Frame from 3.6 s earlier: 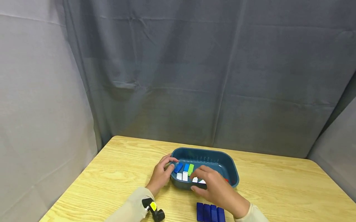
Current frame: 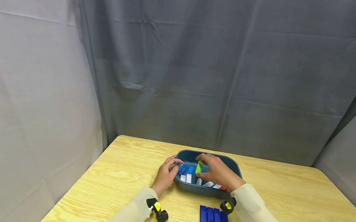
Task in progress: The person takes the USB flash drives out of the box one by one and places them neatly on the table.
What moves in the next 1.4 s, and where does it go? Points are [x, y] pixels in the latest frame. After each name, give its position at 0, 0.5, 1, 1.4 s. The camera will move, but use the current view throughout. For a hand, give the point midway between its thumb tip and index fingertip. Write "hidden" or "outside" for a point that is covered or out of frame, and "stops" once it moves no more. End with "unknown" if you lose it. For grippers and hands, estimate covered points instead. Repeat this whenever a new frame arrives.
green USB flash drive: [199, 168] [200, 178] [198, 199] [197, 210]
right hand: [201, 166] [202, 177] [200, 198] [199, 208]

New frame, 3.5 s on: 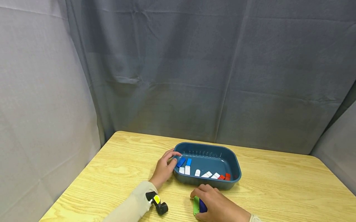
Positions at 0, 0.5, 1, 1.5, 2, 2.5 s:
right hand: [197, 206] [197, 206] [197, 206] [195, 197] [195, 174] [192, 160]

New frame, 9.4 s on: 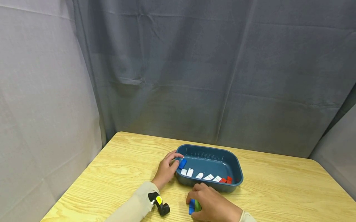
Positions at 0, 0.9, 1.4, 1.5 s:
right hand: [195, 209] [195, 209] [190, 199] [190, 194]

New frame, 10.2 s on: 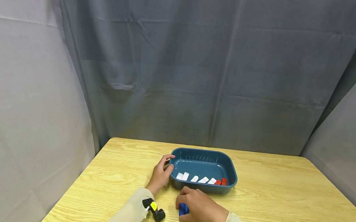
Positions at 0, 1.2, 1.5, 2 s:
right hand: [183, 212] [189, 193] [200, 181] [218, 173]

